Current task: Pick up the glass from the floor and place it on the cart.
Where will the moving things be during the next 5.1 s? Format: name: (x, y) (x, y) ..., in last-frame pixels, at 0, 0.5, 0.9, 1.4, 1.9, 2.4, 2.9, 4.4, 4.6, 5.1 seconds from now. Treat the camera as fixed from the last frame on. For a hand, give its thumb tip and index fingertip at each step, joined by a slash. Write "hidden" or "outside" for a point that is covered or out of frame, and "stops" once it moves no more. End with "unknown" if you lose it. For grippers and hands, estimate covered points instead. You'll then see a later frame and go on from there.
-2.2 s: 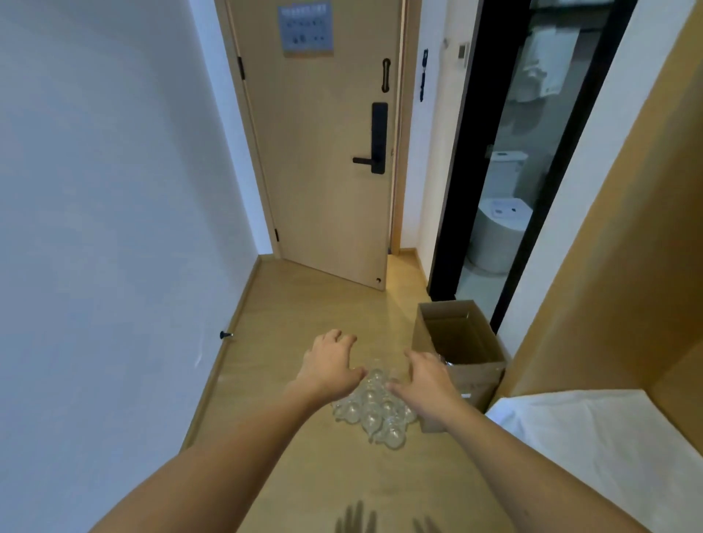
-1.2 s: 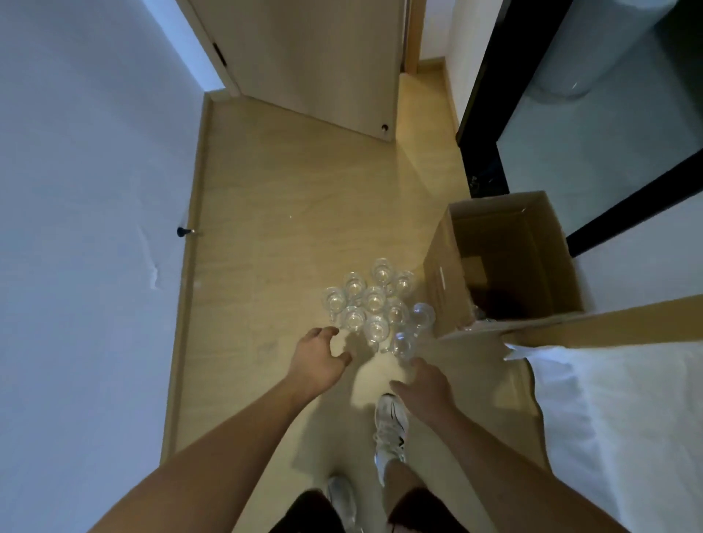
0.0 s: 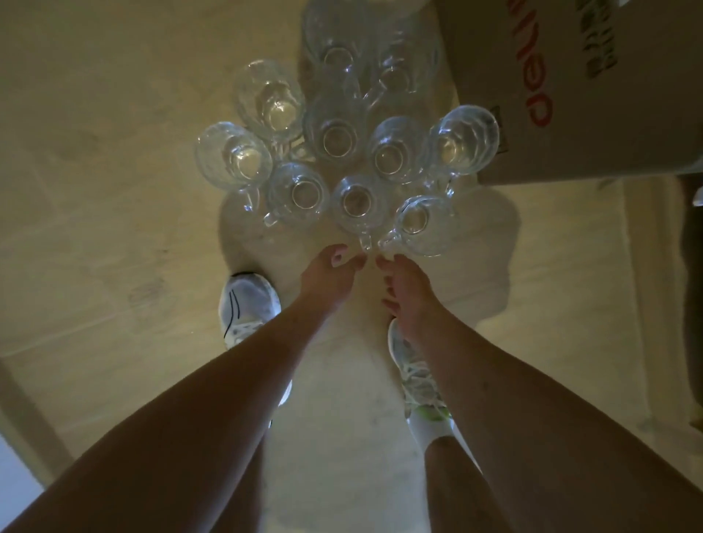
clear glass mug: (358, 204) (359, 202) (361, 207) (366, 256) hidden hidden hidden hidden hidden hidden
clear glass mug with red sticker: (424, 225) (425, 224) (426, 233) (452, 272) hidden hidden hidden hidden hidden hidden
left hand: (365, 254)/(350, 246) (373, 243)/(377, 246) (371, 247)/(378, 257) (366, 284)/(378, 306) unknown
right hand: (373, 257)/(388, 255) (380, 238)/(374, 238) (396, 262)/(387, 266) (445, 300)/(442, 325) unknown

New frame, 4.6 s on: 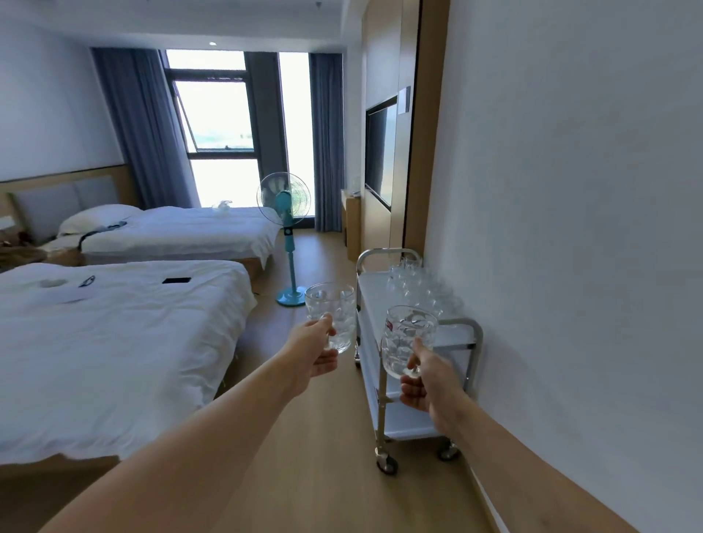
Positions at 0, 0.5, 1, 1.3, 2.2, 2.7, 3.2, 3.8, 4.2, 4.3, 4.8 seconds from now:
clear glass mug: (331, 315) (306, 284) (314, 277) (329, 273) (377, 273) (392, 282) (409, 286) (418, 295) stops
clear glass mug with red sticker: (409, 340) (353, 295) (352, 289) (360, 283) (390, 289) (399, 299) (415, 304) (424, 313) stops
left hand: (328, 316)/(335, 336) (303, 283)/(308, 297) (311, 275)/(314, 286) (327, 271)/(330, 281) (374, 275)/(370, 282) (389, 285)/(385, 292) (401, 293)/(398, 298) (410, 304)/(407, 308) (416, 306)/(413, 310) (416, 305)/(413, 310) (409, 294)/(409, 299)
right hand: (417, 340)/(408, 365) (353, 293)/(347, 308) (350, 286)/(344, 299) (358, 281)/(352, 292) (386, 288)/(378, 293) (394, 299)/(385, 301) (405, 308)/(397, 307) (415, 316)/(413, 318) (419, 315)/(416, 317) (419, 315)/(416, 317) (414, 301)/(426, 312)

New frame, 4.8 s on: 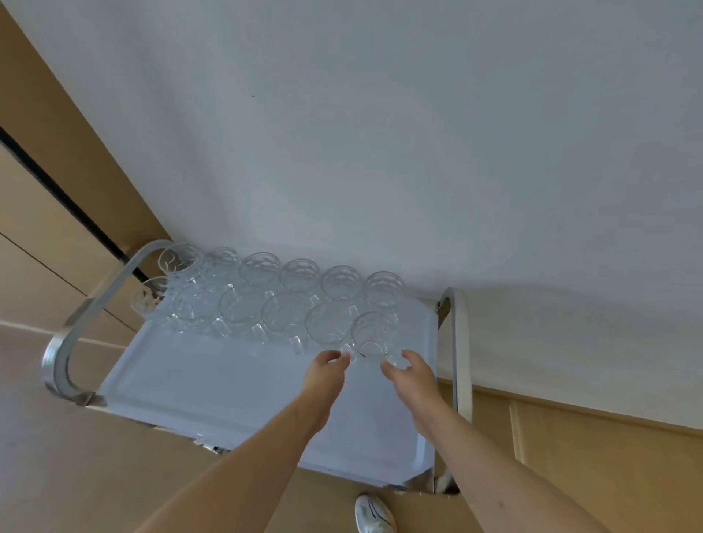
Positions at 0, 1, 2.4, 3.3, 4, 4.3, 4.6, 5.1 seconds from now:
left hand: (346, 352)/(344, 356) outside unknown
right hand: (384, 358)/(403, 346) outside unknown

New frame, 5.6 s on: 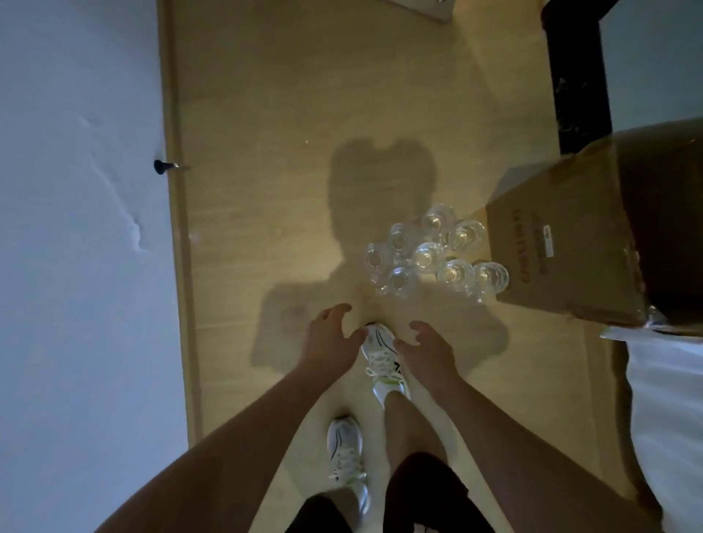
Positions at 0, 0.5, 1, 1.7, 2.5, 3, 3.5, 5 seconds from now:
clear glass mug: (378, 258) (378, 258) (378, 258) (372, 257) (285, 304) outside hidden hidden
clear glass mug: (401, 281) (401, 281) (401, 281) (405, 283) (363, 309) (99, 373) hidden hidden
left hand: (365, 330)/(348, 308) (366, 296)/(356, 287) (376, 282)/(368, 281) (374, 277)/(373, 282) (286, 319)/(289, 337) outside unknown
right hand: (392, 340)/(406, 326) (378, 321)/(386, 314) (375, 300)/(379, 299) (378, 285)/(375, 284) (347, 319)/(353, 334) (47, 425)/(72, 509) unknown

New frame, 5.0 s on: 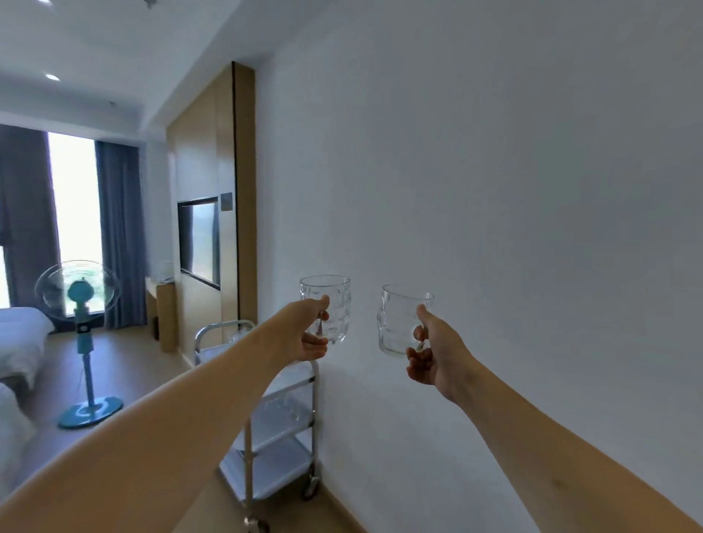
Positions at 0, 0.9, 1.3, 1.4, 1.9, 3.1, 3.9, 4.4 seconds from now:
clear glass mug: (325, 308) (211, 308) (196, 314) (189, 315) (156, 319) (157, 313) (165, 311) (177, 313)
clear glass mug: (404, 320) (261, 312) (239, 324) (232, 324) (196, 330) (188, 324) (189, 327) (200, 332)
left hand: (332, 301)/(330, 323) (215, 307)/(215, 321) (198, 313)/(199, 327) (191, 314)/(192, 327) (161, 319)/(161, 331) (162, 318)/(161, 327) (175, 319)/(171, 326) (187, 325)/(183, 331)
right hand: (419, 309)/(420, 338) (269, 306)/(272, 320) (246, 317)/(246, 330) (238, 317)/(238, 330) (200, 325)/(197, 337) (189, 320)/(185, 328) (190, 324)/(183, 330) (200, 332)/(194, 337)

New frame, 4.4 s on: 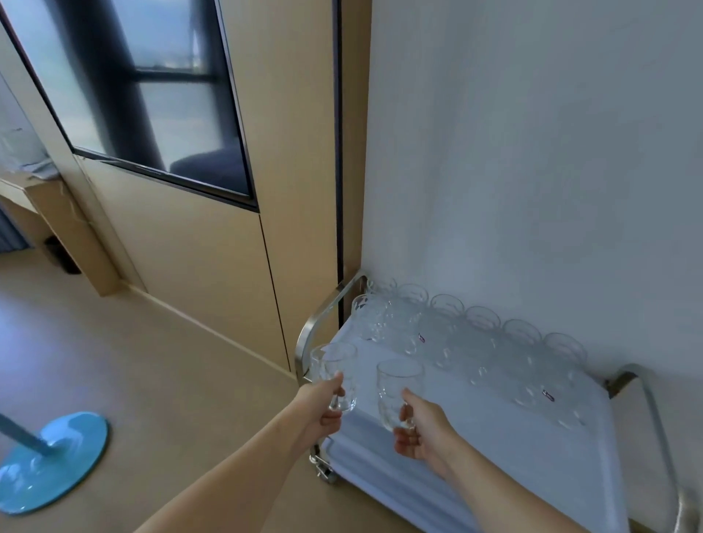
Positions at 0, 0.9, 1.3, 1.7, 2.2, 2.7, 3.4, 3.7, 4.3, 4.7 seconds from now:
clear glass mug: (334, 376) (355, 314) (360, 327) (357, 321) (357, 321) (357, 321) hidden hidden hidden hidden
clear glass mug: (400, 390) (394, 349) (392, 353) (392, 351) (388, 339) hidden hidden hidden hidden hidden
left hand: (342, 375)/(343, 399) (360, 349)/(362, 362) (369, 363)/(346, 369) (373, 355)/(350, 365) (373, 331)/(353, 306) (432, 338)/(430, 297) outside unknown
right hand: (403, 392)/(402, 417) (399, 371)/(395, 380) (397, 372)/(395, 379) (391, 370)/(392, 377) (401, 347)/(412, 349) (439, 364)/(471, 351) outside unknown

